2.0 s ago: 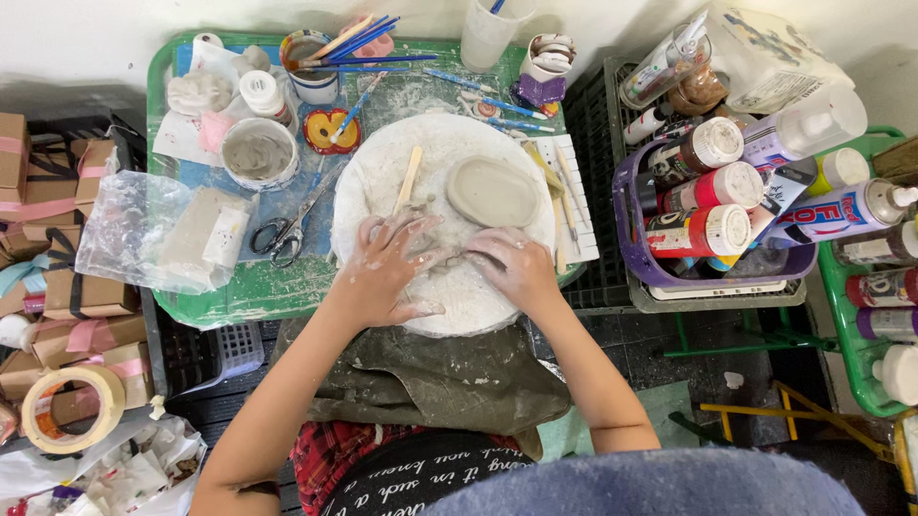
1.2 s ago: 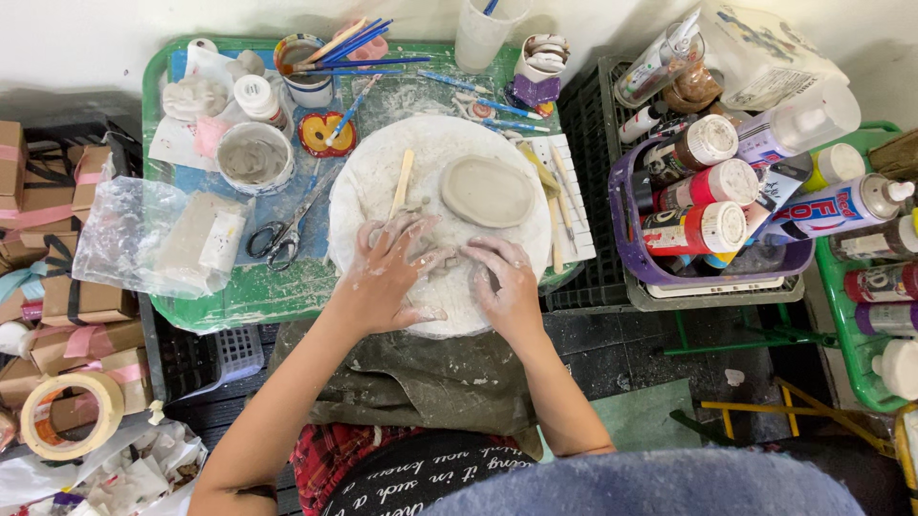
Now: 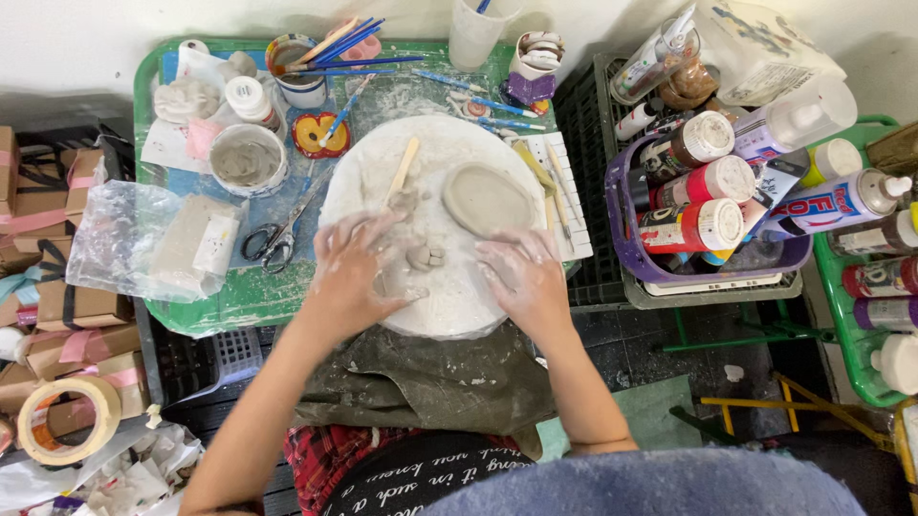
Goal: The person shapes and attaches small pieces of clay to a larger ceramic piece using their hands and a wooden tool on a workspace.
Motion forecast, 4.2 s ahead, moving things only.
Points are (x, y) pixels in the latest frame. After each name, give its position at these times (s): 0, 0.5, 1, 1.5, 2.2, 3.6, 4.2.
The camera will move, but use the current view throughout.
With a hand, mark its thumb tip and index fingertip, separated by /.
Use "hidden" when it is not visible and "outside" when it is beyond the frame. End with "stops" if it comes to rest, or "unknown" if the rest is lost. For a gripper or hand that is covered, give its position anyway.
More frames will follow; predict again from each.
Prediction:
left hand: (412, 303)/(413, 247) (415, 300)/(397, 249) (422, 294)/(413, 240) (423, 295)/(405, 236) (425, 298)/(415, 241) (419, 310)/(410, 291) (420, 320)/(419, 306)
right hand: (481, 268)/(478, 245) (449, 266)/(437, 247) (456, 261)/(435, 249) (453, 259)/(436, 245) (448, 257)/(436, 247) (433, 314)/(433, 295) (435, 320)/(444, 293)

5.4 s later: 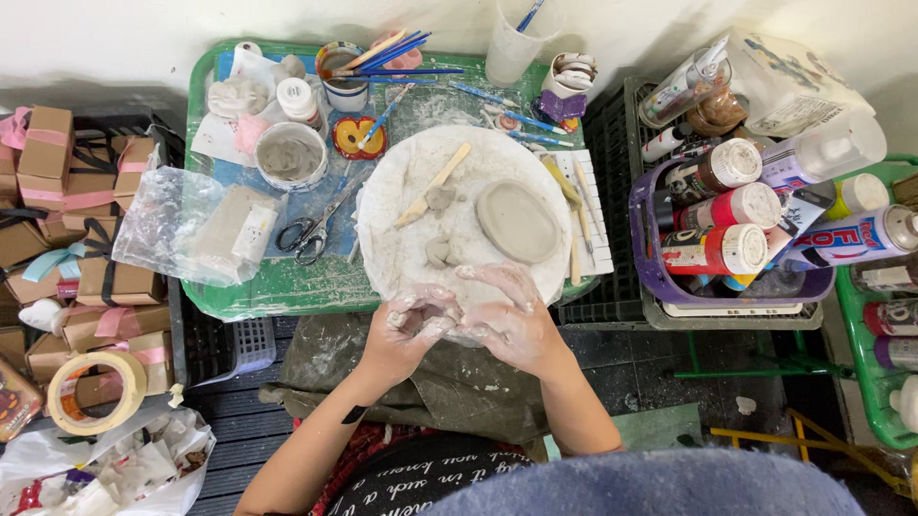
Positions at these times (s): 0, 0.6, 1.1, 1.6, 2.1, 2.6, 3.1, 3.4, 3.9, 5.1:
tiny gray clay piece: (455, 321) (457, 323) (453, 313) (457, 317) (457, 322) (470, 326) (465, 325) (462, 323) (462, 318) (459, 255)
left hand: (448, 323)/(448, 298) (448, 327)/(451, 296) (449, 326)/(444, 306) (447, 323)/(440, 308) (451, 334)/(449, 318) (454, 339)/(452, 323) (458, 336)/(455, 323) (451, 330)/(447, 316) (457, 330)/(446, 316) (449, 278)/(454, 251)
right hand: (468, 326)/(467, 317) (474, 329)/(470, 320) (465, 322)/(472, 307) (461, 325)/(471, 307) (467, 331)/(468, 314) (474, 333)/(476, 313) (472, 332)/(468, 312) (473, 333)/(475, 313) (467, 333)/(473, 315) (475, 270)/(470, 248)

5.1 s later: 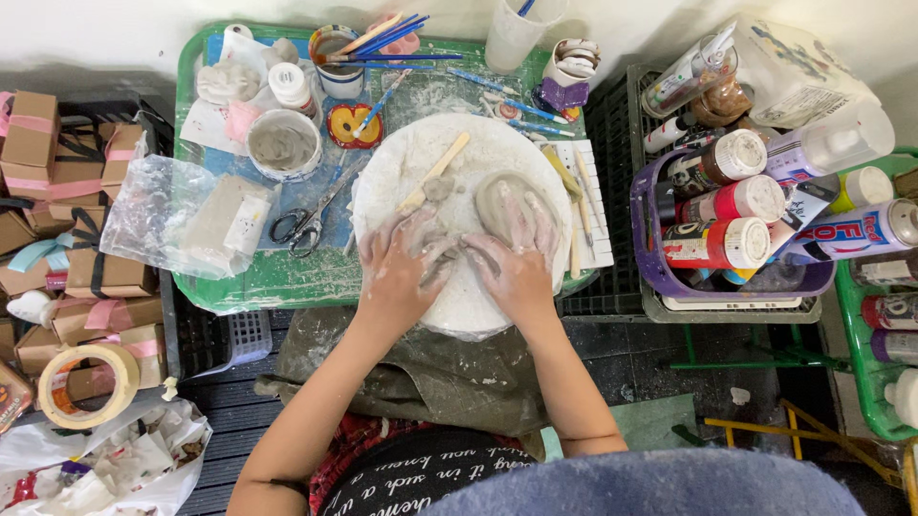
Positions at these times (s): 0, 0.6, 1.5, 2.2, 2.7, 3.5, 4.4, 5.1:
left hand: (447, 270)/(452, 242) (450, 273)/(432, 228) (444, 281)/(427, 231) (444, 282)/(430, 233) (445, 290)/(446, 245) (456, 288)/(449, 240) (459, 295)/(449, 240) (454, 288)/(445, 230)
right hand: (473, 261)/(468, 238) (468, 258)/(464, 237) (470, 252)/(464, 241) (474, 261)/(466, 244) (464, 256)/(460, 246) (461, 279)/(460, 243) (470, 258)/(461, 242) (471, 253)/(459, 236)

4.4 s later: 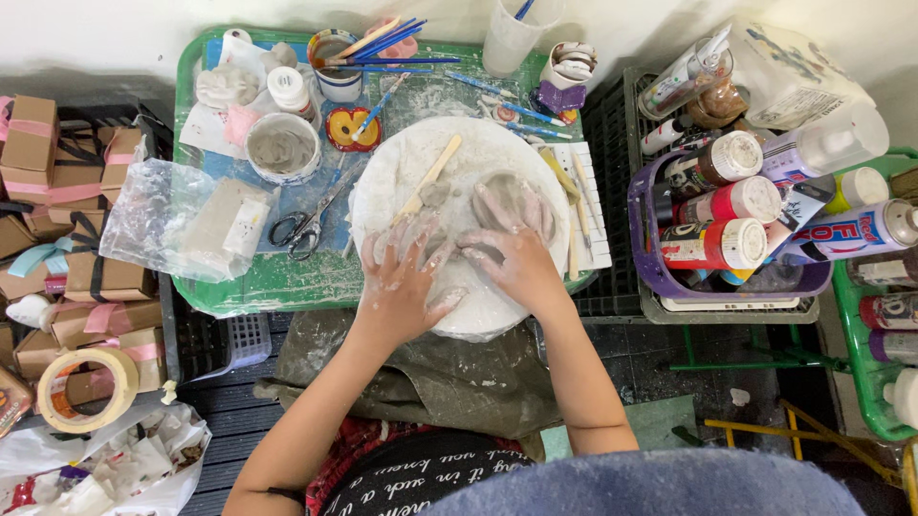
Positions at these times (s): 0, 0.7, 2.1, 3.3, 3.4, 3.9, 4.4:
left hand: (458, 297)/(448, 243) (453, 290)/(443, 232) (425, 277)/(414, 227) (424, 273)/(417, 227) stops
right hand: (468, 260)/(459, 244) (470, 256)/(458, 238) (475, 248)/(460, 235) (478, 256)/(448, 249) (475, 264)/(454, 250) (451, 255)/(451, 228) (457, 267)/(458, 235)

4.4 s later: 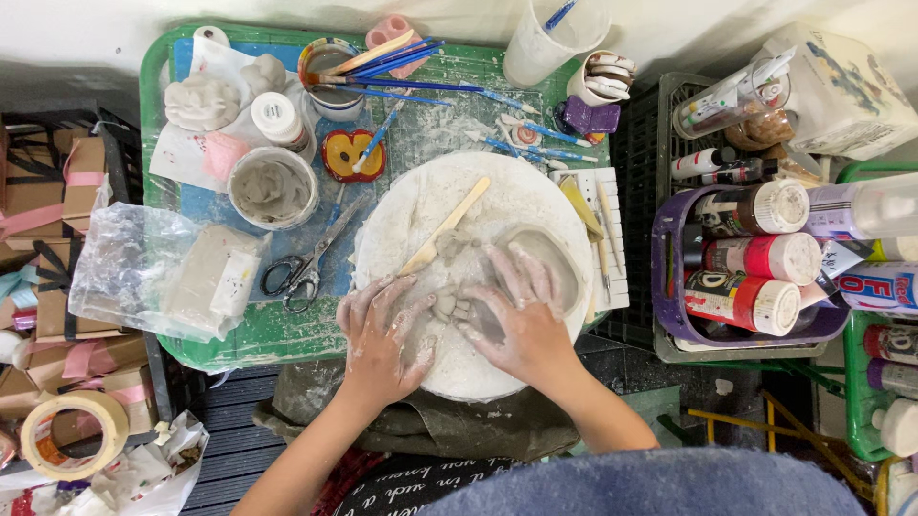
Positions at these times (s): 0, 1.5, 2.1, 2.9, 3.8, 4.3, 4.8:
small sculpted clay figure: (450, 304) (451, 306) (454, 306) (462, 318) (482, 324) stops
left hand: (432, 348)/(431, 299) (460, 378)/(457, 315) (461, 377)/(456, 315) (457, 367)/(452, 333) (465, 361)/(469, 316) stops
right hand: (466, 333)/(468, 298) (493, 329)/(472, 319) (485, 330)/(473, 318) (513, 322)/(511, 310) (502, 331)/(508, 317) (502, 337)/(507, 320) (512, 338)/(509, 319)

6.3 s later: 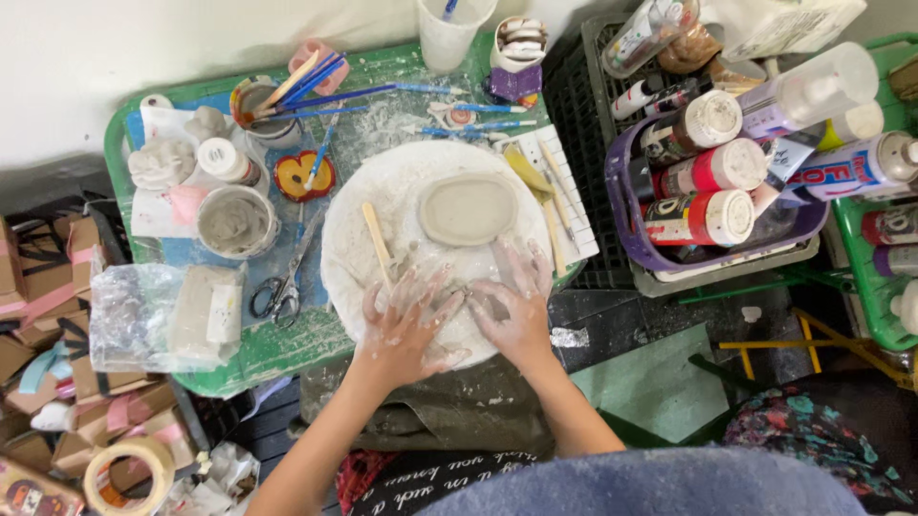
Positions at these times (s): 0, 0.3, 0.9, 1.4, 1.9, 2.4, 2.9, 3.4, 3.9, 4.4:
left hand: (456, 360)/(460, 296) (461, 359)/(458, 296) (453, 373)/(453, 298) (462, 361)/(442, 291) (457, 355)/(440, 294) (459, 355)/(439, 294) (464, 360)/(446, 286) stops

